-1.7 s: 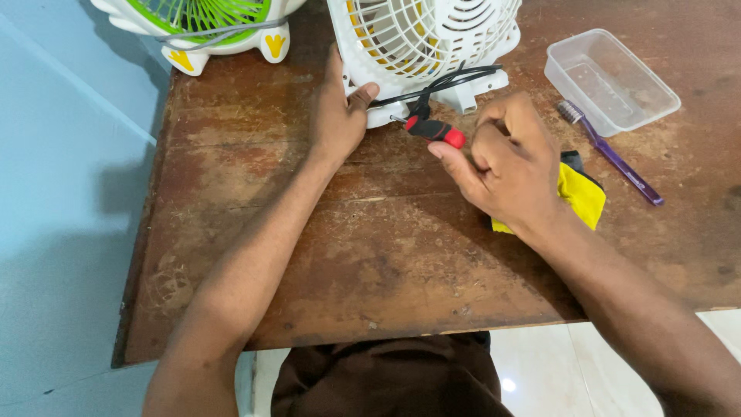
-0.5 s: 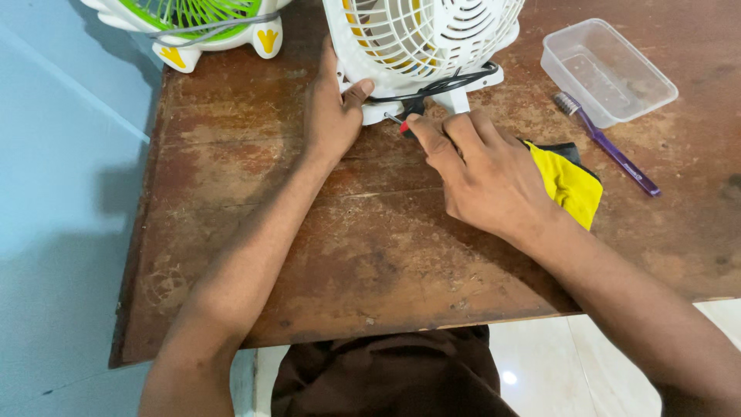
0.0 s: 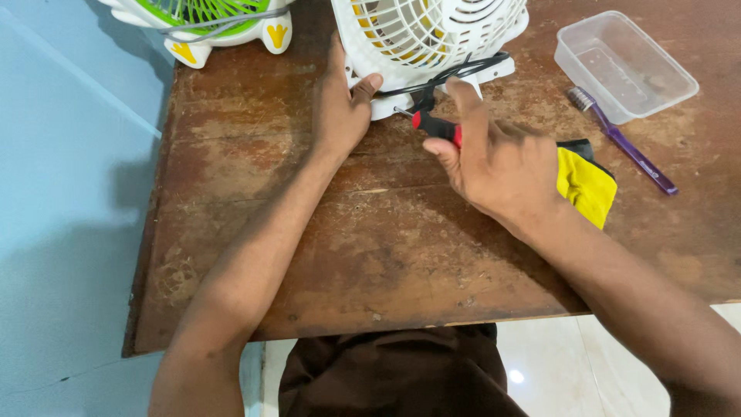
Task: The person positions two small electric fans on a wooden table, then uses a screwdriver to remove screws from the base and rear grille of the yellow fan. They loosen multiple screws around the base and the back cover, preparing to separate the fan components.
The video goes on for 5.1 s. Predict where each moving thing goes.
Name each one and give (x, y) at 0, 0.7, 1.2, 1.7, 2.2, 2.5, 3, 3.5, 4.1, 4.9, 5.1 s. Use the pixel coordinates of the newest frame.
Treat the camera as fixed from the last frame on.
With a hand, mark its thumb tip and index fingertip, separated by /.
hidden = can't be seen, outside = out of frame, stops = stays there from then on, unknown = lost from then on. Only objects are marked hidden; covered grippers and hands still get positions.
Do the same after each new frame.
right hand: (437, 147)/(463, 88) (432, 139)/(445, 106) (441, 144)/(449, 101) (457, 150)/(443, 105) (453, 156)/(440, 114) (436, 141)/(435, 101) (425, 162)/(412, 118) (432, 152)/(431, 110) (441, 149)/(438, 109) (440, 147)/(443, 108) (429, 143)/(440, 102)

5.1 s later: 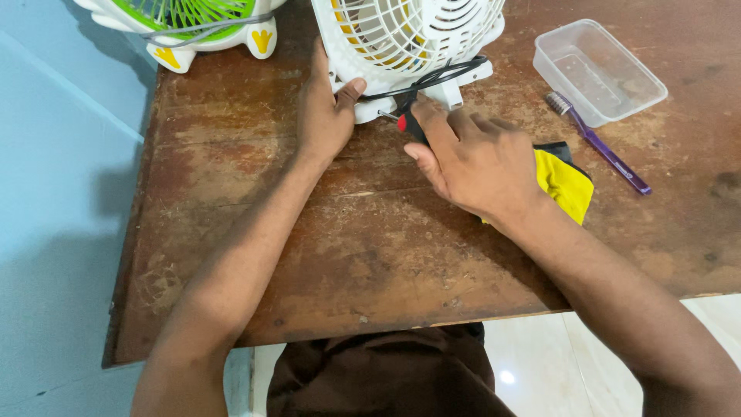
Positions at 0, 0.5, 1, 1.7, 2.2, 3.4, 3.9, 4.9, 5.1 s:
red and black screwdriver: (412, 126) (410, 130) (413, 123) (414, 125) (417, 129) (408, 125) (420, 122) (436, 120) (436, 122)
right hand: (413, 145)/(423, 104) (414, 147)/(419, 118) (415, 137)/(423, 109) (421, 145)/(416, 104) (415, 145)/(407, 86) (409, 152)/(415, 117) (426, 140)/(431, 120) (441, 132)/(446, 105) (438, 134)/(445, 109)

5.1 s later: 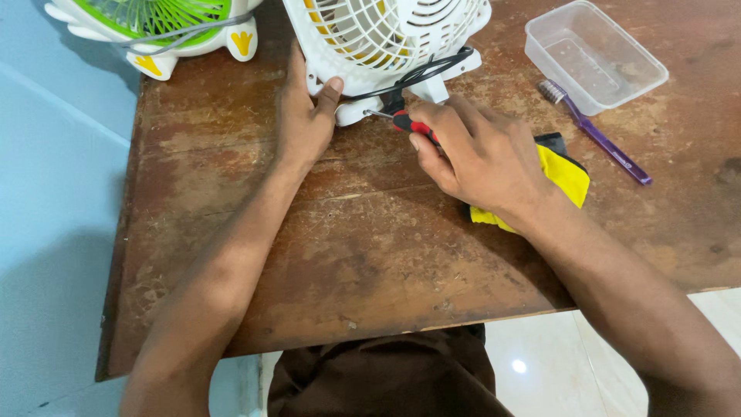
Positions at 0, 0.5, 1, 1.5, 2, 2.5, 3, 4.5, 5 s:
white and yellow desk fan: (388, 37) (403, 49) (404, 61) (409, 67) (408, 68) (407, 70) (415, 66) (417, 54) (418, 48)
red and black screwdriver: (411, 124) (439, 133) (454, 127) (451, 128) (447, 129) (438, 128) (582, 91) (513, 79) (521, 77)
left hand: (339, 82)/(302, 29) (341, 101)/(340, 70) (343, 109)/(354, 104) (345, 130)/(327, 121) (355, 160)/(346, 142) (355, 161)/(354, 141) (347, 165)/(346, 137) (468, 72)/(471, 35) (462, 85)/(470, 69)
right hand: (415, 136)/(419, 110) (453, 137)/(462, 119) (484, 123)/(506, 102) (478, 121)/(500, 106) (472, 120)/(489, 107) (461, 125)/(478, 109) (634, 63)/(645, 35) (514, 75)/(551, 24) (535, 65)/(530, 31)

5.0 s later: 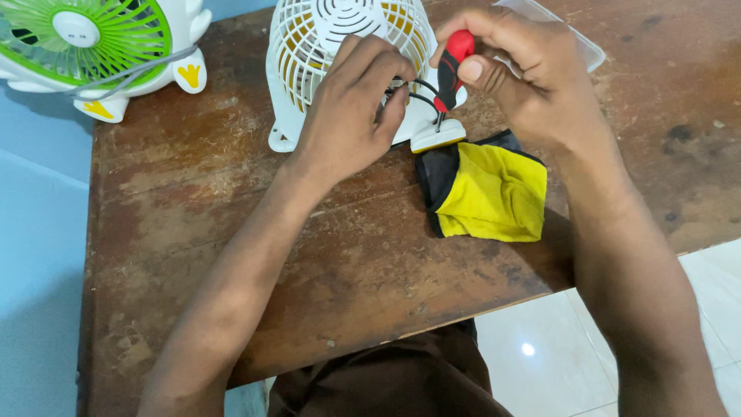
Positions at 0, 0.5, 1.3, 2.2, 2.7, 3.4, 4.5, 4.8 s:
left hand: (401, 95)/(404, 80) (380, 117)/(401, 86) (385, 122)/(401, 87) (384, 122)/(401, 89) (383, 119)/(400, 89) (386, 120)/(403, 90) (387, 125)/(405, 94) (387, 114)/(392, 93)
right hand: (457, 71)/(449, 41) (428, 89)/(451, 48) (441, 93)/(457, 48) (429, 92)/(446, 38) (458, 72)/(452, 42) (437, 105)/(450, 42) (457, 80)/(450, 40) (445, 73)/(458, 13)

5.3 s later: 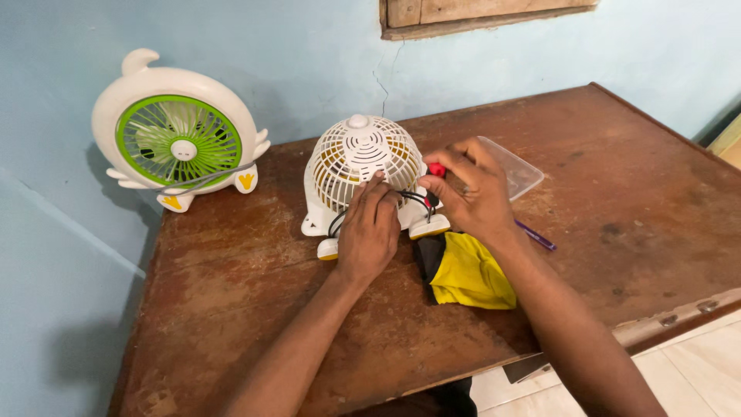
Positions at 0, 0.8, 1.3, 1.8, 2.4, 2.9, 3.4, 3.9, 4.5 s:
red and black screwdriver: (433, 192) (431, 192) (430, 192) (431, 190) (424, 190) (418, 197) (420, 195) (421, 194) (430, 190)
left hand: (392, 211)/(394, 195) (390, 213)/(394, 197) (391, 212)/(394, 198) (389, 215)/(395, 198) (386, 214)/(390, 198) (381, 217)/(386, 197) (379, 215)/(385, 197) (379, 216)/(384, 196) (381, 212)/(359, 198)
right hand: (418, 185)/(425, 159) (433, 180)/(422, 158) (432, 175)/(426, 160) (434, 174)/(429, 156) (430, 186)/(430, 160) (413, 193)/(423, 159) (420, 183)/(420, 152) (426, 192)/(421, 156) (421, 192)/(437, 150)

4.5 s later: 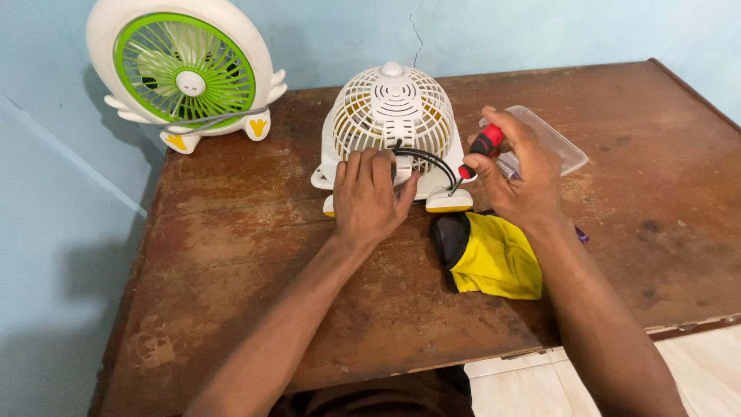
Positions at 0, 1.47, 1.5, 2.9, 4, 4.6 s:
red and black screwdriver: (475, 158) (454, 162) (453, 162) (446, 153) (436, 168) (439, 164)
left hand: (412, 177)/(390, 159) (355, 150)/(340, 126) (355, 150)/(341, 126) (394, 195)/(406, 170) (395, 200)/(404, 183) (396, 200)/(405, 179)
right hand: (464, 158)/(490, 111) (460, 157)/(477, 115) (458, 157)/(474, 116) (436, 134)/(451, 107) (434, 153)/(433, 132) (449, 149)/(441, 124)

